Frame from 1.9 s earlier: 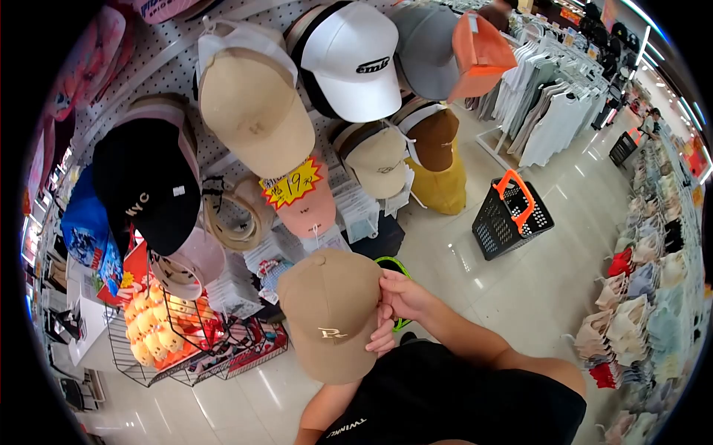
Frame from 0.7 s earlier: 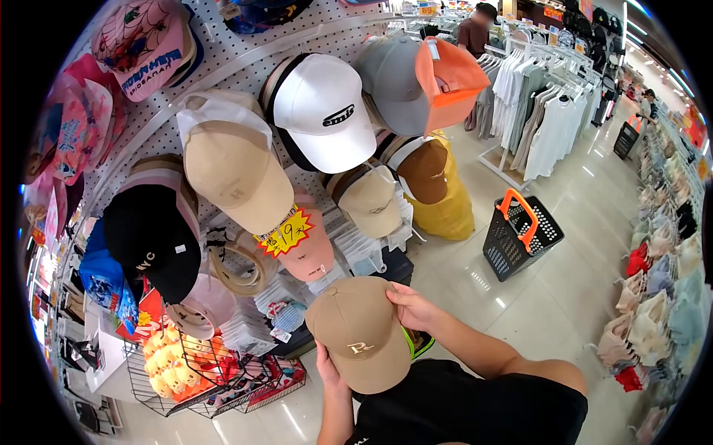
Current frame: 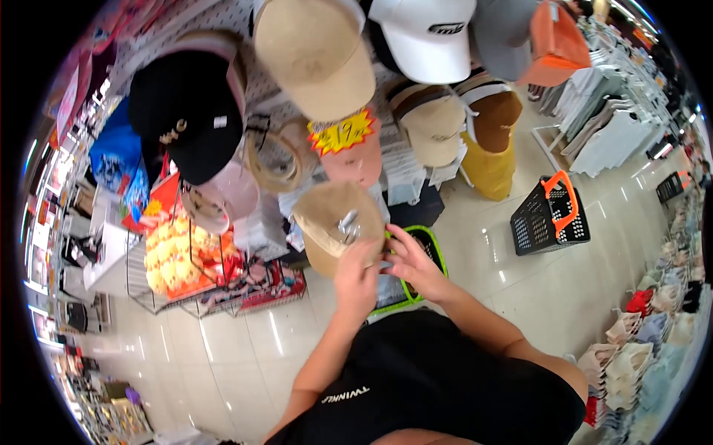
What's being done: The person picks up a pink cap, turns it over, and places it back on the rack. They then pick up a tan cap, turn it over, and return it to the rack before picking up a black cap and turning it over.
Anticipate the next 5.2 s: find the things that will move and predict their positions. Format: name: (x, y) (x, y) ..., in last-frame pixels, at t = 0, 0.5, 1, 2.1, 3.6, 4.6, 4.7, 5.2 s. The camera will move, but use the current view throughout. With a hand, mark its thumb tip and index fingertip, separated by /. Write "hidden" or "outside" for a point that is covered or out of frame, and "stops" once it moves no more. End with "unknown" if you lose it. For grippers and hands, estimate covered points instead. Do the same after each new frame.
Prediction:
tan cap with R logo: (338, 225) (380, 216) (354, 219) (313, 69) (314, 56) stops
salmon pink cap with NY logo: (555, 46) (555, 46) (555, 46) (555, 46) (558, 44) (520, 169) (467, 213) (457, 252)
left hand: (380, 261)/(370, 239) (390, 291)/(389, 267) (365, 244)/(353, 218) (248, 80)/(250, 52) (336, 304)/(335, 294) (372, 223)/(384, 213) (379, 211)/(400, 196) (418, 214)/(430, 213)
right hand: (393, 261)/(391, 225) (422, 215)/(414, 204) (363, 287)/(367, 250) outside (546, 40)/(557, 40) (589, 135)/(580, 117) (536, 173)/(529, 153) (504, 221)/(498, 211)

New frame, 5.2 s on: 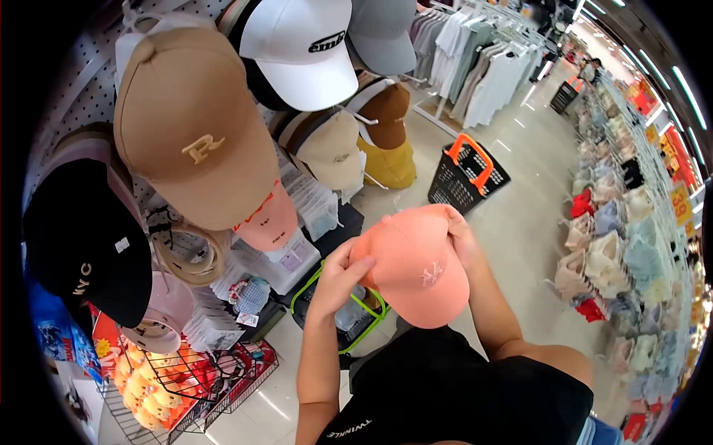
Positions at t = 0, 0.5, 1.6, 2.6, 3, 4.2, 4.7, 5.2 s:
salmon pink cap with NY logo: (412, 263) (473, 100) (469, 17) (470, 22) (472, 20) (396, 24) stops
left hand: (368, 253)/(375, 243) (440, 80)/(430, 82) outside outside outside (382, 47)/(357, 38) unknown
right hand: (443, 214)/(433, 207) (474, 79)/(457, 78) outside outside outside (442, 54)/(436, 49) unknown

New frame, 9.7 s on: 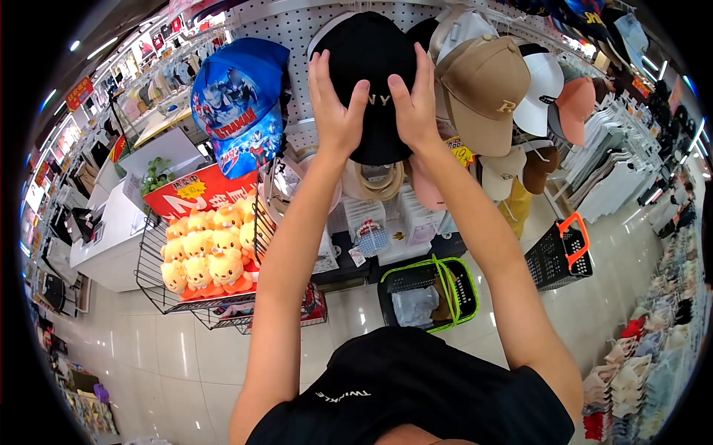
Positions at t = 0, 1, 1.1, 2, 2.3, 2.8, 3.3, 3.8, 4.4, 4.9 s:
black cap with NYC lettering: (371, 87) (367, 84) (367, 85) (372, 81) (382, 76) (417, 89) (397, 94) (392, 214) (445, 290) (454, 292)
left hand: (368, 83)/(325, 53) (355, 80)/(318, 47) (358, 83)/(319, 50) (363, 77)/(321, 41) (378, 81)/(322, 32) (424, 197)/(266, 36) (388, 118)/(321, 38) (384, 221)/(353, 173) (453, 294)/(425, 264) (468, 301)/(439, 268)
right hand: (391, 80)/(420, 48) (397, 71)/(417, 40) (395, 74)/(416, 42) (405, 68)/(426, 36) (421, 70)/(448, 29) (487, 195)/(564, 67) (450, 114)/(482, 49) (416, 216)/(441, 179) (474, 286)/(486, 257) (489, 291)/(498, 260)

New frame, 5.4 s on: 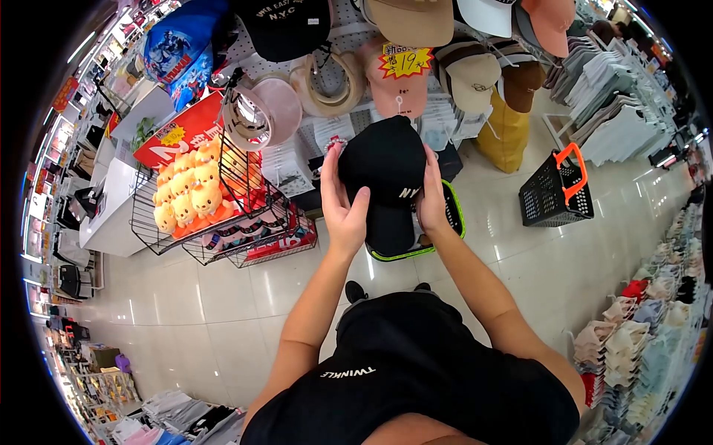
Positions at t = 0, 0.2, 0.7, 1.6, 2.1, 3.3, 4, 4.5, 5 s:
black cap with NYC lettering: (384, 180) (389, 170) (376, 183) (376, 200) (381, 207) (385, 208) (339, 222) (341, 217) (392, 173)
left hand: (364, 188)/(333, 148) (369, 194)/(383, 171) (428, 214)/(428, 177) (344, 209)/(317, 174) (350, 212)/(331, 178) (342, 209)/(334, 186) (324, 203)/(344, 185) unknown
right hand: (428, 166)/(422, 145) (413, 170)/(393, 161) (426, 175)/(396, 167) (433, 158)/(393, 161) (416, 166)/(379, 166) (419, 169)/(386, 168) (323, 240)/(321, 195) (325, 234)/(326, 189) (419, 134)/(385, 137)

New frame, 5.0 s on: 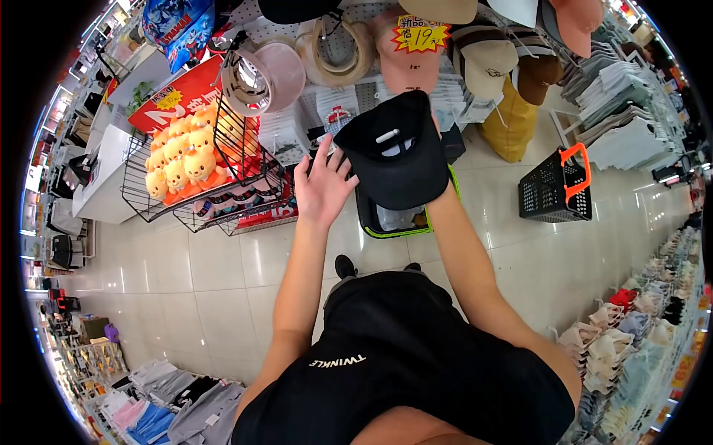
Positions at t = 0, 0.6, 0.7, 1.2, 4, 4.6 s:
black cap with NYC lettering: (397, 149) (398, 163) (399, 162) (396, 160) (402, 192) (401, 183)
left hand: (306, 156)/(335, 134) (300, 168)/(328, 145) (298, 167)/(327, 145) (312, 160)/(342, 146) (379, 203)/(376, 185) (358, 169)/(358, 150)
right hand: (429, 111)/(393, 110) (435, 135)/(401, 126) (434, 135)/(401, 125) (434, 142)/(404, 129) (421, 163)/(395, 146) (444, 152)/(408, 139)

